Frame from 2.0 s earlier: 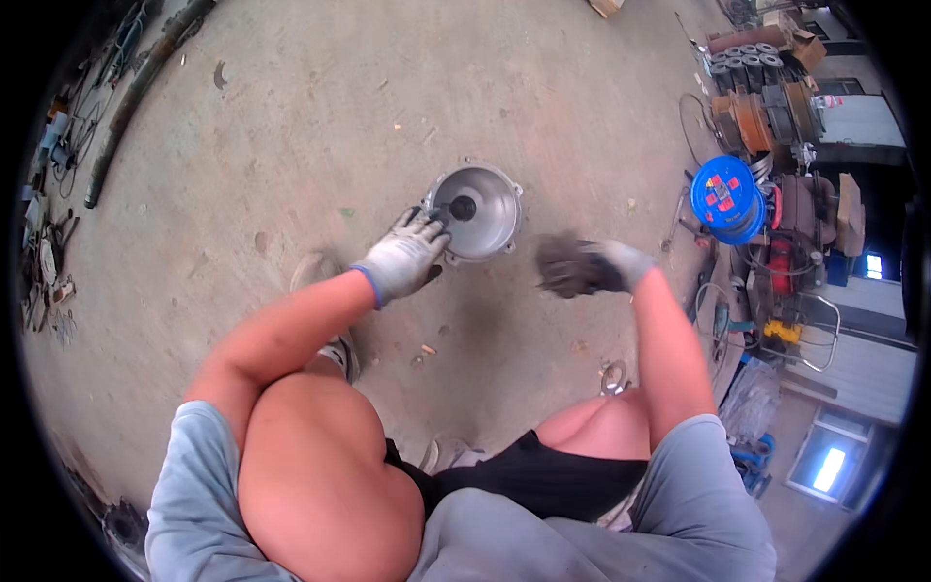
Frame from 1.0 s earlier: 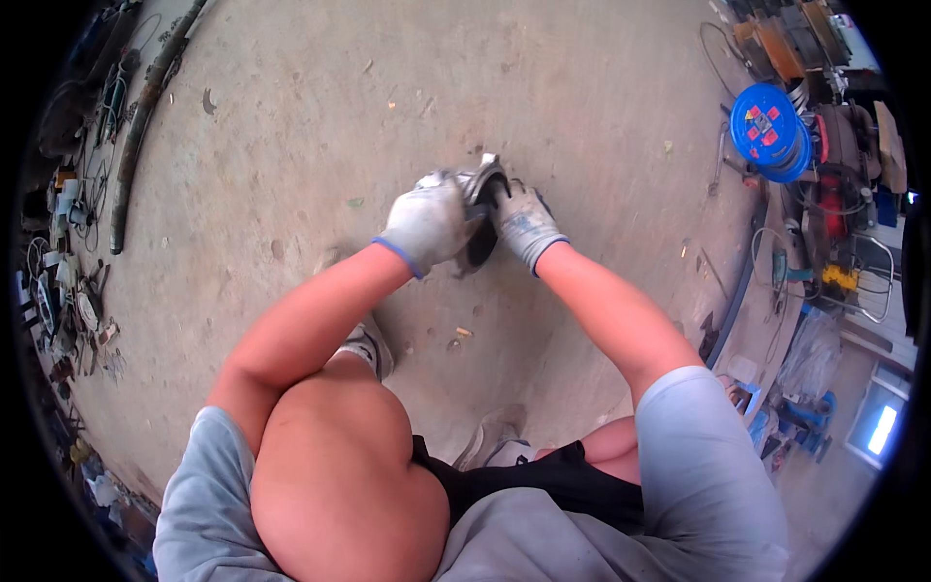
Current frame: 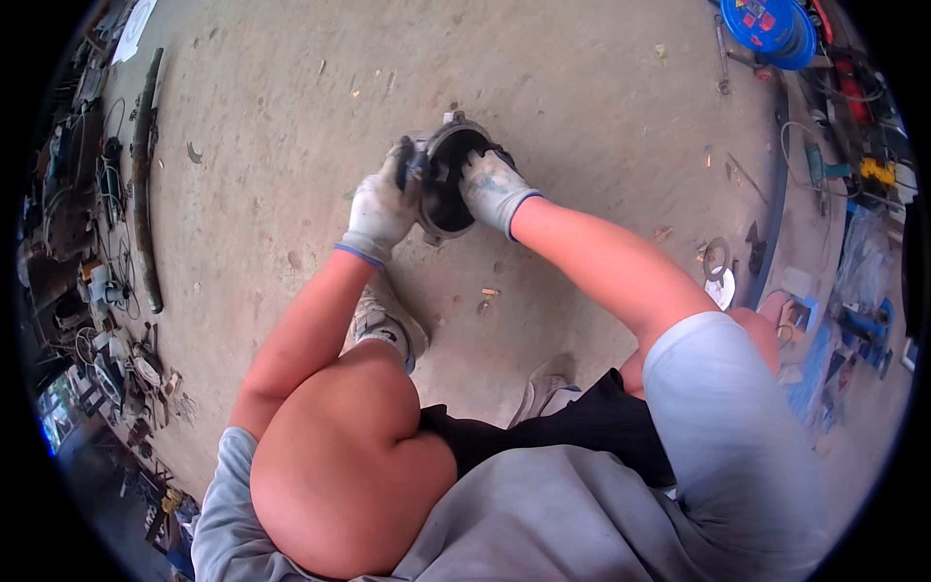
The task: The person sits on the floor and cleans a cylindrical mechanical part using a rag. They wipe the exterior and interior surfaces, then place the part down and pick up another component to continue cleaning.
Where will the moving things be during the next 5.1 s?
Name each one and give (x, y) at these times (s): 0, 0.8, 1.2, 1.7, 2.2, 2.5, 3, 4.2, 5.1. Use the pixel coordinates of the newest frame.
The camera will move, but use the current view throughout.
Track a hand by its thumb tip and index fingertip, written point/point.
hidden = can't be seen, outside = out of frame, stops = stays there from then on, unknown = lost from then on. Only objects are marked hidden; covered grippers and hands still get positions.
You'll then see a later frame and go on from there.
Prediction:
round silver metal housing: (451, 178) (433, 180) (433, 178) (446, 185) (441, 181) (446, 174) (433, 169) (452, 168) (447, 157)
dirty gray-brown rag: (486, 157) (442, 217) (430, 209) (441, 213) (441, 203) (425, 212) (461, 162) (438, 154) (430, 152)
left hand: (414, 168)/(407, 148) (379, 164)/(388, 140) (377, 161)/(385, 143) (405, 181)/(411, 147) (400, 174)/(407, 144) (403, 172)/(411, 144) (381, 156)/(386, 143) (401, 169)/(399, 149) (401, 152)/(399, 141)
right hand: (472, 191)/(475, 185) (445, 217)/(448, 210) (433, 205)/(434, 207) (453, 213)/(447, 202) (453, 223)/(450, 216) (427, 179)/(409, 177) (468, 184)/(472, 161) (416, 155)/(415, 156) (435, 160)/(422, 141)

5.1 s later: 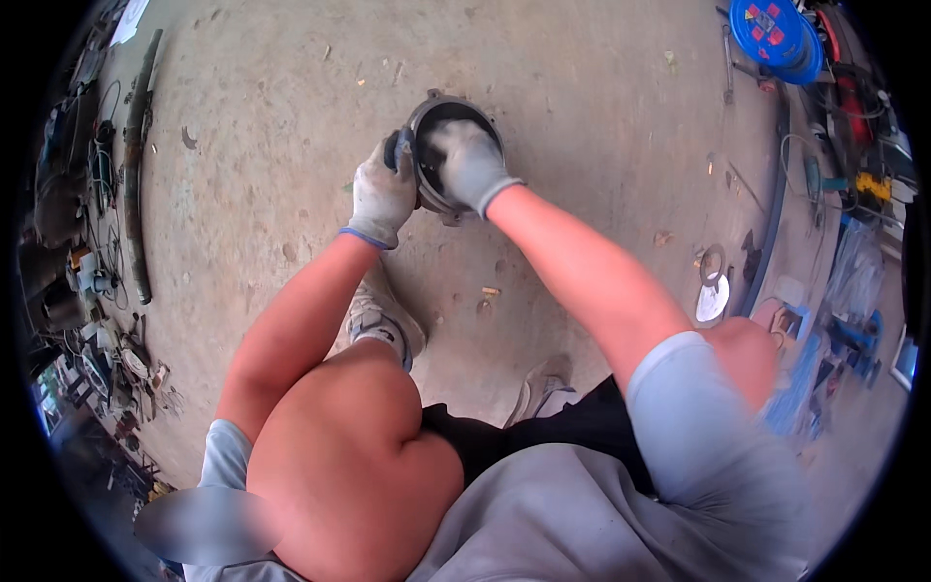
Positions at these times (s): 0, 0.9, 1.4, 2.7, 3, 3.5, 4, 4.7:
round silver metal housing: (454, 154) (459, 172) (458, 170) (447, 144) (439, 142) (417, 139) (429, 191) (444, 186)
dirty gray-brown rag: (435, 148) (449, 213) (525, 167) (436, 148) (436, 143) (422, 144) (435, 207) (480, 234)
left hand: (408, 147)/(404, 135) (423, 168)/(419, 138) (427, 150)/(422, 133) (427, 89)/(428, 92) (430, 76)/(428, 76) (402, 162)/(373, 150) (412, 152)/(398, 127) (464, 132)/(452, 113)
right hand: (440, 157)/(427, 137) (442, 188)/(440, 187) (525, 154)/(517, 136) (441, 160)/(448, 155) (442, 152)/(444, 143) (432, 160)/(432, 149) (419, 206)/(430, 204) (448, 201)/(440, 198)

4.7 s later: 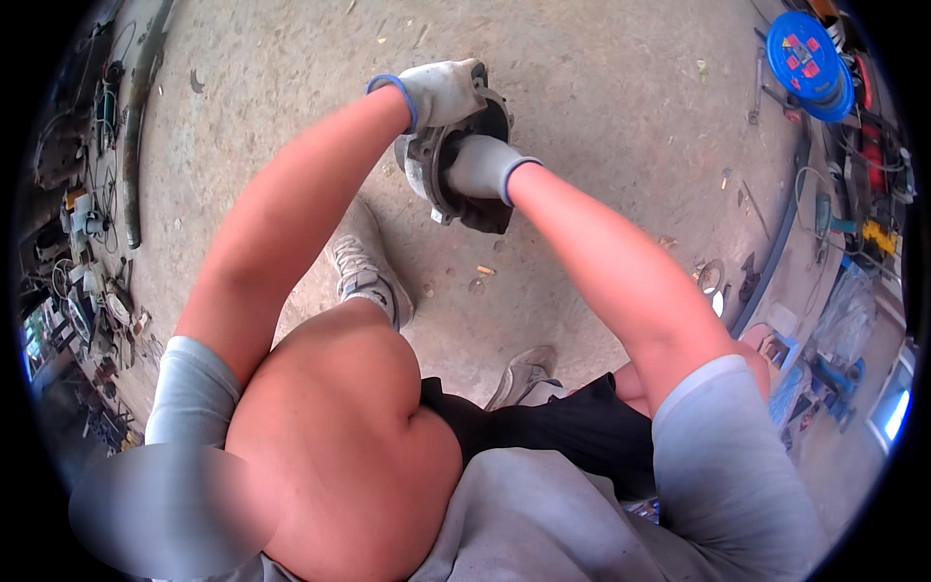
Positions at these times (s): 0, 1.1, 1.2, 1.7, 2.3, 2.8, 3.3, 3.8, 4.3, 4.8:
round silver metal housing: (454, 154) (434, 162) (438, 163) (418, 160) (403, 174) (391, 173) (394, 176) (378, 176) (399, 169) (400, 158)
dirty gray-brown rag: (483, 210) (443, 158) (444, 157) (441, 211) (528, 190) (384, 186) (404, 192) (479, 175) (538, 201) (516, 226)
left hand: (482, 102)/(473, 81) (428, 129)/(423, 103) (425, 126)/(418, 101) (392, 132)/(387, 109) (355, 148)/(355, 129) (353, 149)/(344, 123) (280, 175)/(274, 156) (337, 207)/(322, 176) (426, 231)/(424, 212) (386, 158)/(381, 132)
right hand: (455, 170)/(447, 166) (454, 185)/(438, 160) (453, 186)/(436, 158) (419, 181)/(421, 188) (550, 174)/(524, 151) (402, 194)/(402, 176) (392, 177)/(405, 174) (499, 136)/(468, 121) (562, 181)/(549, 163) (529, 206)/(526, 201)

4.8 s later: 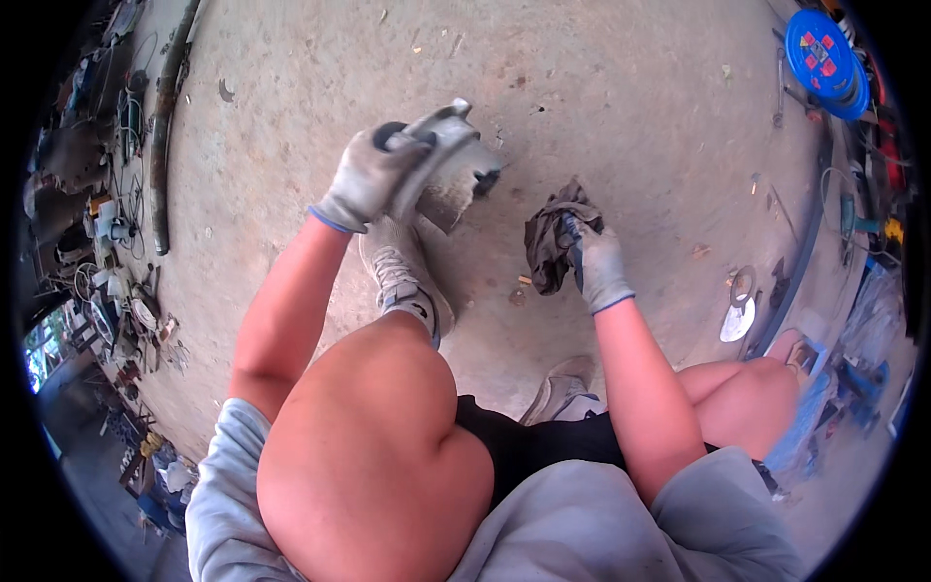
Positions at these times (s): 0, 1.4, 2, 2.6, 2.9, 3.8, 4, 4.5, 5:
round silver metal housing: (444, 167) (444, 187) (438, 186) (451, 184) (442, 178) stops
dirty gray-brown rag: (557, 236) (557, 178) (483, 147) (544, 217) (537, 146) (526, 170) (550, 195) (486, 117) (493, 116)
left hand: (429, 167)/(423, 140) (395, 176)/(398, 170) (399, 171)/(401, 161) (399, 161)/(413, 155) (386, 155)/(399, 150) (415, 156)/(411, 142) (392, 165)/(388, 157) (383, 155)/(395, 153) (381, 148)/(399, 152)
right hand: (570, 216)/(567, 210) (550, 152)/(534, 144) (494, 192)/(473, 175) (542, 234)/(547, 231) (554, 139)/(548, 133) (519, 189)/(534, 167) (555, 176)/(566, 164) (488, 130)/(493, 114) (498, 126)/(505, 117)

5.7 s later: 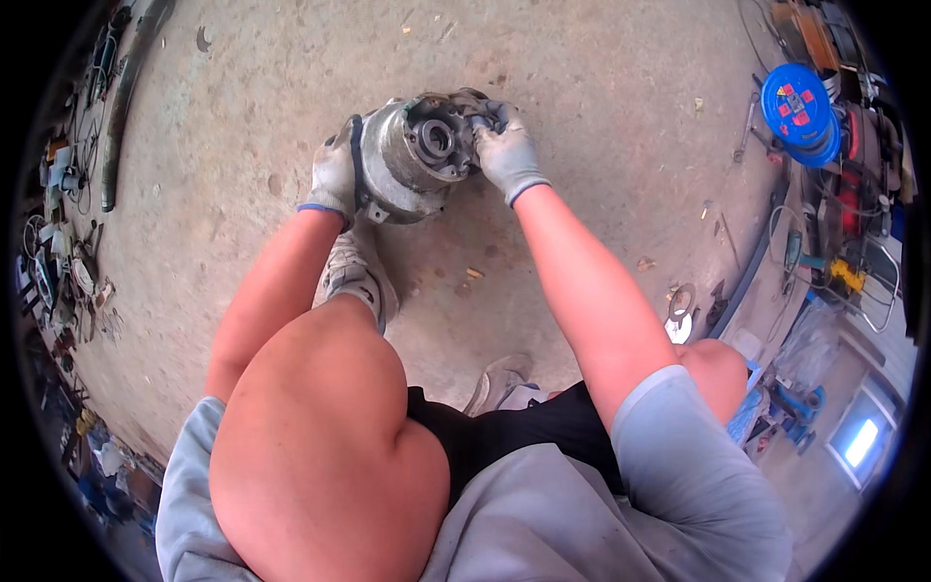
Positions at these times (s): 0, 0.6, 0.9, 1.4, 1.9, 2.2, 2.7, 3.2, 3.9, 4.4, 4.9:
dirty gray-brown rag: (474, 112) (422, 85) (494, 120) (481, 96) (440, 102) (455, 120) (489, 127) (534, 142) (481, 160) (479, 133) (478, 142)
left hand: (356, 119)/(371, 125) (358, 131)/(368, 103) (365, 135)/(371, 109) (353, 138)/(354, 137) (359, 118)/(369, 127) (354, 121)/(367, 133) (358, 131)/(366, 131) (363, 112)/(370, 124) (360, 119)/(362, 129) (365, 121)/(371, 136) (385, 132)/(383, 138)
right hand: (479, 121)/(486, 107) (452, 110)/(448, 75) (494, 120)/(498, 95) (472, 110)/(480, 89) (418, 128)/(434, 115) (416, 155)/(430, 141) (477, 168)/(488, 147) (517, 177)/(524, 153) (469, 198)/(478, 172) (460, 159)/(479, 139) (465, 166)/(496, 136)

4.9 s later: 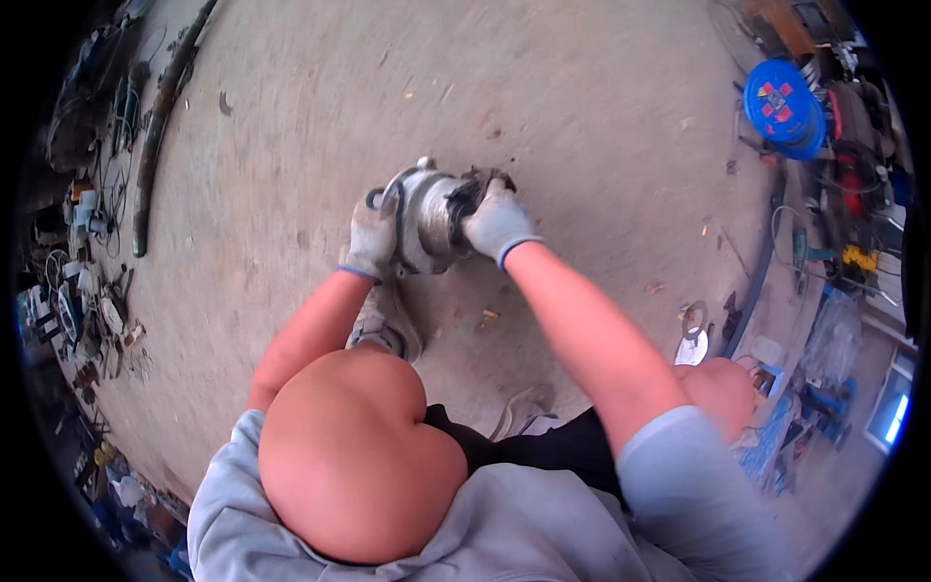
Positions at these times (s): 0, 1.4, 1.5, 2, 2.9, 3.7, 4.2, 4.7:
round silver metal housing: (433, 217) (124, 434) (148, 525) outside outside (139, 536) (114, 511) (69, 436)
dirty gray-brown rag: (479, 194) hidden hidden (458, 213) (112, 308) (83, 385) stops
left hand: (396, 192)/(396, 197) (125, 452)/(121, 441) (156, 530)/(146, 513) outside outside (135, 535)/(146, 541) (111, 510)/(118, 516) unknown
right hand: (468, 216)/(493, 187) (688, 447)/(690, 431) (744, 422)/(741, 399) (139, 512)/(128, 438) unknown

